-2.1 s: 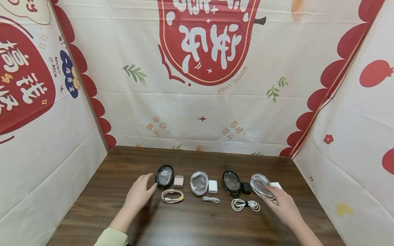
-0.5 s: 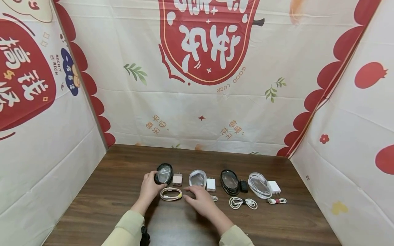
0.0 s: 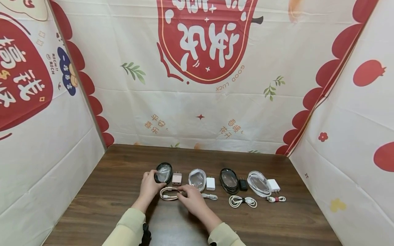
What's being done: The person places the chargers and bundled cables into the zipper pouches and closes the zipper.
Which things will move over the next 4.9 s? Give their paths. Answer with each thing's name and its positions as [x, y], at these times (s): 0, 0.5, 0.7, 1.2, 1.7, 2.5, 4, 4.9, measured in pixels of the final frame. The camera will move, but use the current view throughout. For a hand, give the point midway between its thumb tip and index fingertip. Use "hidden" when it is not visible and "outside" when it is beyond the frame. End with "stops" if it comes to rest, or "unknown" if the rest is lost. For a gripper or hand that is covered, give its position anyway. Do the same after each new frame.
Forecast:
small black zipper pouch with clear lid: [164, 173] [165, 172] [164, 173] [163, 174] [161, 177] [162, 190] [169, 203] [170, 204]
coiled beige cable with yellow tie: [171, 193] [170, 194] [170, 193] [170, 194] [172, 195] [176, 196] [171, 206] [172, 204]
left hand: [168, 178] [167, 176] [165, 177] [162, 177] [159, 180] [159, 190] [167, 194] [167, 195]
right hand: [184, 192] [183, 193] [183, 195] [184, 197] [185, 201] stops

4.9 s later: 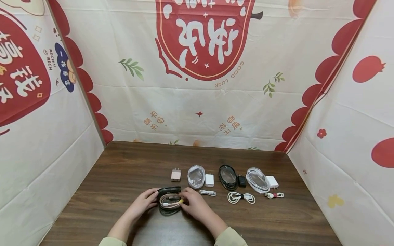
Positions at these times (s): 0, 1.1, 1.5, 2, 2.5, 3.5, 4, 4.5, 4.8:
small black zipper pouch with clear lid: [169, 201] [168, 198] [169, 198] [165, 196] [161, 194] [160, 192] [161, 190] [165, 191] [167, 192]
coiled beige cable with yellow tie: [171, 201] [167, 202] [167, 202] [167, 197] [163, 195] [161, 193] [162, 191] [165, 194] [166, 196]
pink charger: [176, 176] [176, 176] [176, 176] [176, 176] [175, 175] [175, 179] [177, 182] [173, 190] [172, 193]
left hand: [166, 192] [168, 192] [168, 192] [163, 189] [157, 188] [156, 187] [157, 186] [163, 187] [165, 188]
right hand: [186, 200] [170, 213] [170, 215] [180, 195] [182, 180] [183, 181] [185, 185] [182, 190] [179, 192]

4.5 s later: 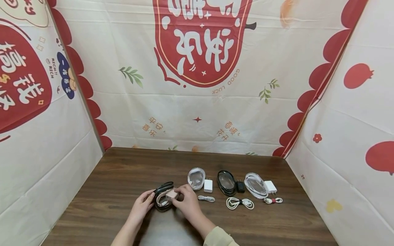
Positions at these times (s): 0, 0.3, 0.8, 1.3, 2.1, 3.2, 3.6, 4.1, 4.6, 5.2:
pink charger: [172, 195] [171, 198] [170, 200] [171, 199] hidden hidden [167, 200] [168, 200] [167, 199] [164, 197]
left hand: [162, 192] [164, 193] [165, 196] [169, 200] [164, 197] [164, 201] [164, 198] [165, 198] [164, 197] [162, 192]
right hand: [180, 195] [177, 197] [176, 200] [183, 193] [172, 206] [173, 209] [172, 209] [178, 195] [180, 195] [180, 199]

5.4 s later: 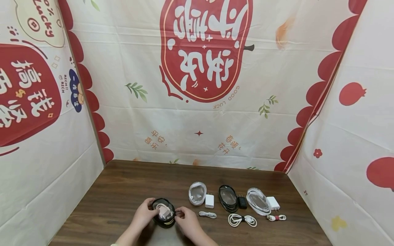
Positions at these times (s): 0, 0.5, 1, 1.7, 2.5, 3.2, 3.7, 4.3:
left hand: [163, 205] [163, 206] [164, 206] [170, 214] [169, 218] [168, 218] [170, 216] [173, 217]
right hand: [182, 215] [180, 210] [181, 213] [184, 211] [184, 215] [181, 225] [182, 220] [184, 211]

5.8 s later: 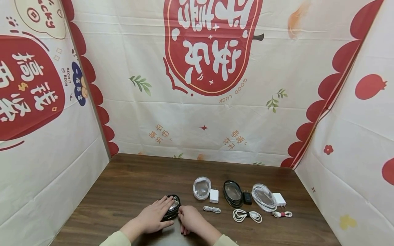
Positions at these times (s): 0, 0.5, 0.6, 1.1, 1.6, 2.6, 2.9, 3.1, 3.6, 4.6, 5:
right hand: [184, 217] [185, 211] [186, 209] [187, 205] [188, 206] [184, 222] [186, 218] [190, 213] [192, 207] [194, 209] [193, 216]

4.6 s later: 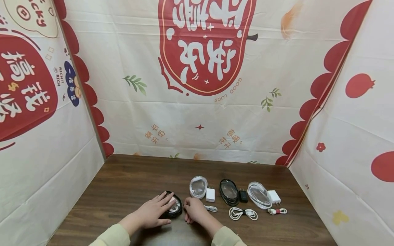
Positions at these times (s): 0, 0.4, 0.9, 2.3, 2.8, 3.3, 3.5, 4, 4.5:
right hand: [190, 209] [190, 215] [188, 216] [190, 209] [190, 212] [186, 218] [185, 219] stops

